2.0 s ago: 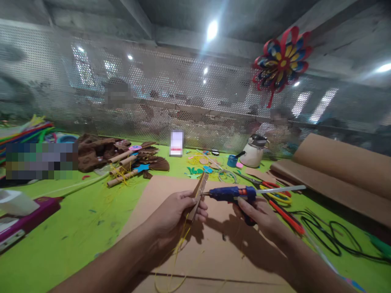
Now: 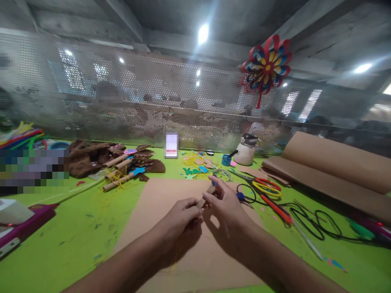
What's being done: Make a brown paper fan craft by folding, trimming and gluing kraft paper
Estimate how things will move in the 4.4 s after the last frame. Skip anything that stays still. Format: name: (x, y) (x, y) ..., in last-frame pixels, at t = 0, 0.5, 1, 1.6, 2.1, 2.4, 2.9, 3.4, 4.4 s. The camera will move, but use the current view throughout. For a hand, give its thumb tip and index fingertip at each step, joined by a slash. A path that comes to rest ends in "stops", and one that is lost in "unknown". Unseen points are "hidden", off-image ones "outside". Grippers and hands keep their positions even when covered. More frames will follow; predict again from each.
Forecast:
folded brown paper fan with yellow string: (200, 204) (200, 204) (201, 205) (200, 208) (202, 204) (202, 207) (199, 208) (202, 206) (188, 207)
left hand: (205, 212)/(203, 214) (206, 203)/(202, 215) (204, 207)/(201, 216) (207, 206)/(201, 217) (205, 207)/(202, 214) (208, 203)/(204, 217) (205, 203)/(200, 218) (206, 206)/(202, 218) (197, 196)/(199, 204)
right hand: (204, 195)/(207, 177) (206, 192)/(206, 182) (206, 193)/(205, 185) (204, 200)/(206, 183) (207, 194)/(209, 183) (206, 198)/(206, 183) (205, 196)/(204, 184) (210, 190)/(206, 184) (221, 178)/(221, 188)

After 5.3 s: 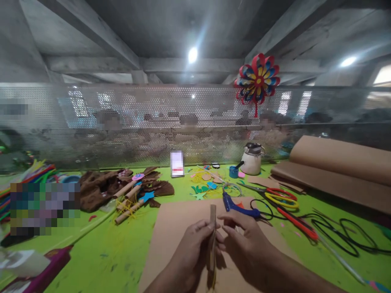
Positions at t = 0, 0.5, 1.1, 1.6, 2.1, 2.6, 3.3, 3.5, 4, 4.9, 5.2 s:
folded brown paper fan with yellow string: (212, 236) (208, 236) (213, 235) (207, 229) (202, 227) (201, 229) (204, 236) (205, 236) (205, 238) stops
blue hot glue gun: (234, 207) (234, 207) (234, 207) (234, 207) (232, 211) (242, 217) (238, 223) (238, 224) (238, 224) (239, 229) (239, 228)
left hand: (216, 224)/(220, 230) (208, 218)/(215, 221) (212, 217)/(216, 220) (207, 217)/(208, 220) (200, 213)/(201, 214) (200, 215)/(202, 216) (207, 220)/(206, 225) (207, 220)/(207, 226) (209, 223)/(208, 228) (208, 225)/(210, 231) (209, 226)/(210, 232)
right hand: (220, 229)/(218, 231) (220, 252)/(215, 245) (213, 252)/(213, 248) (219, 239)/(216, 234) (247, 220)/(234, 211) (247, 226)/(243, 232) (244, 234)/(243, 239) (244, 234)/(243, 241) (244, 234)/(247, 244) (245, 238)/(250, 250) (245, 236)/(250, 248)

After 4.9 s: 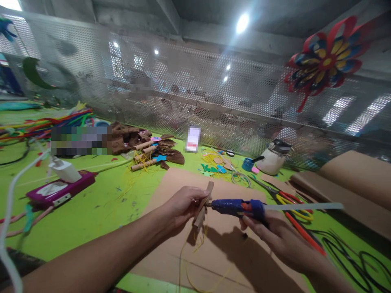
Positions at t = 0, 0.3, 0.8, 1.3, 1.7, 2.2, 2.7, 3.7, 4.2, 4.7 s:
blue hot glue gun: (241, 209) (241, 208) (239, 212) (239, 213) (237, 217) (236, 217) (237, 211) (235, 221) stops
right hand: (244, 218)/(245, 231) (245, 217)/(245, 229) (244, 222)/(245, 236) (244, 224)/(242, 234) (242, 227)/(242, 240) (240, 226)/(239, 238) (241, 223)/(245, 238) (239, 231)/(239, 239) (239, 229)/(240, 239) (239, 228)/(238, 233)

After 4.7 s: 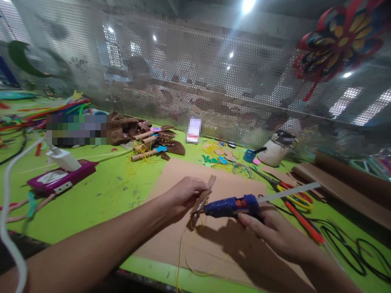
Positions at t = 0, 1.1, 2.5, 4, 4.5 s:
blue hot glue gun: (234, 207) (236, 204) (236, 199) (239, 197) (233, 209)
right hand: (239, 215)/(237, 221) (239, 213)/(240, 225) (239, 208)/(243, 222) (241, 205)/(246, 222) (238, 216)/(238, 227)

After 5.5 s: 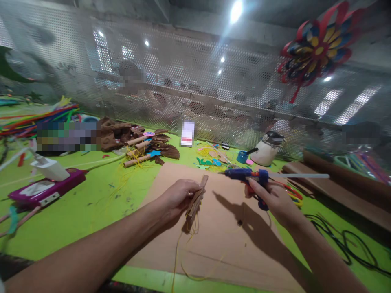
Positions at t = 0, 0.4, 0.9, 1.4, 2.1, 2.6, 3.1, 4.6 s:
folded brown paper fan with yellow string: (196, 198) (202, 196) (203, 193) (206, 193) (205, 193) (207, 192) (202, 189) (202, 188)
blue hot glue gun: (248, 176) (235, 177) (234, 183) stops
left hand: (204, 189)/(202, 193) (208, 187)/(205, 191) (209, 184)/(206, 186) (209, 184)/(207, 187) (210, 189)/(207, 189) (213, 195)/(210, 190) (210, 188)/(204, 186) (208, 179)/(202, 186)
right hand: (249, 182)/(248, 196) (237, 185)/(236, 177) (201, 205)/(205, 183) (206, 203)/(210, 184) (206, 206)/(207, 187) (207, 201)/(210, 183) (211, 198)/(209, 186) (210, 208)/(208, 191)

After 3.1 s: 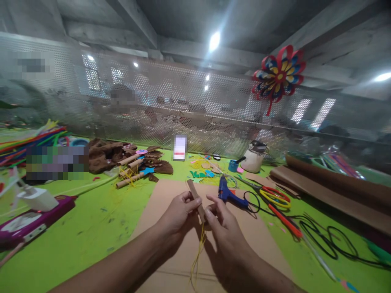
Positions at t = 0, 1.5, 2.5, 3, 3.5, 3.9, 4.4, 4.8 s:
folded brown paper fan with yellow string: (198, 203) (198, 201) (198, 205) (191, 204) (187, 208) (190, 210) (191, 212) (190, 214)
left hand: (205, 201)/(200, 199) (203, 192)/(198, 199) (200, 193)/(196, 199) (193, 188)/(194, 197) (195, 189)/(197, 202) (194, 190)/(197, 201) (196, 192)/(198, 202) (197, 193)/(198, 207)
right hand: (207, 210)/(205, 198) (206, 220)/(203, 204) (202, 222)/(201, 204) (218, 206)/(214, 214) (209, 212)/(207, 215) (214, 207)/(216, 218) (210, 209)/(215, 215) (212, 237)/(211, 224)

